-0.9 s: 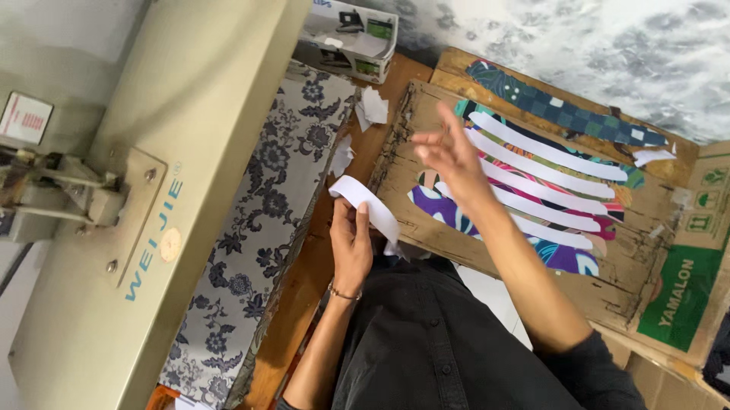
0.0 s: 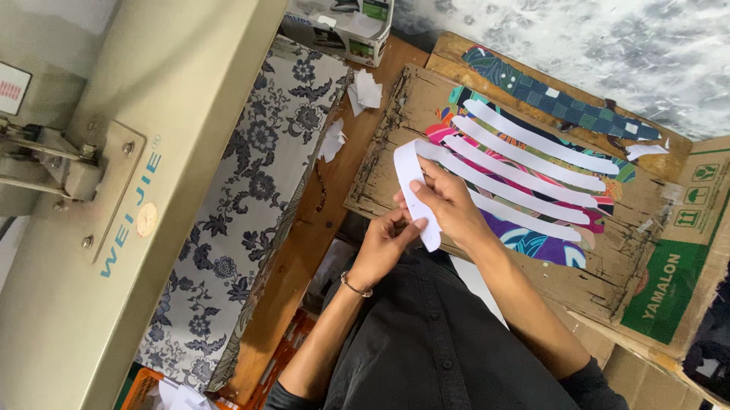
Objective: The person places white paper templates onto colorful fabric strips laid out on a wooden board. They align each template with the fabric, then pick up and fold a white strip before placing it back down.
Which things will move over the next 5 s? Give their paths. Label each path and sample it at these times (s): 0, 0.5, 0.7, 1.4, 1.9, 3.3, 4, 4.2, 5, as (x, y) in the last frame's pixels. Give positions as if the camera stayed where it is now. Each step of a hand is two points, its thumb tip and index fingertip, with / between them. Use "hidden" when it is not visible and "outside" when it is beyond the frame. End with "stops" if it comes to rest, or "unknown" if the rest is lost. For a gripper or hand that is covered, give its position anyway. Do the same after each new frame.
stack of white curved template strips: (411, 173) (395, 186) (400, 186) (393, 188) (389, 187) (383, 181) (375, 181) (364, 177) (307, 238)
left hand: (421, 225)/(424, 227) (421, 213)/(416, 221) (423, 213)/(417, 222) (415, 206)/(415, 206) (413, 204)/(412, 203) (408, 200)/(400, 214) (401, 202)/(394, 200) (380, 201)/(374, 199) (289, 286)/(269, 297)
right hand: (412, 184)/(408, 155) (428, 222)/(445, 173) (428, 219)/(447, 169) (424, 210)/(431, 204) (422, 208)/(430, 204) (415, 215)/(417, 214) (416, 222)/(415, 222) (416, 188)/(419, 186) (361, 195)/(363, 189)

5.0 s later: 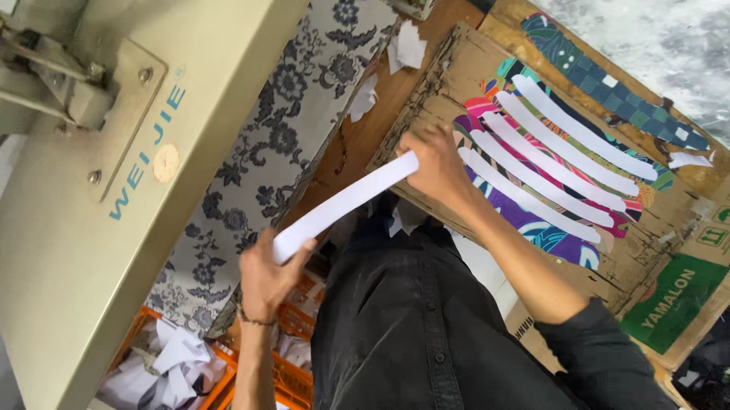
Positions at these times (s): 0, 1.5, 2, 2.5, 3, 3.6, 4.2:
stack of white curved template strips: (344, 202) (332, 184) (339, 189) stops
single white curved template strip: hidden hidden hidden hidden (322, 193) (382, 183) (427, 194)
left hand: (308, 245)/(284, 252) (300, 247)/(281, 238) (301, 252)/(281, 242) (296, 254)/(290, 240) (284, 250)/(279, 238) (374, 237)/(368, 217) (394, 118)/(418, 114)
right hand: (398, 162)/(402, 155) (451, 230)/(455, 205) (451, 231)/(456, 211) (447, 232)/(453, 213) (442, 226)/(444, 210) (375, 191)/(356, 200) (430, 221)/(425, 231)

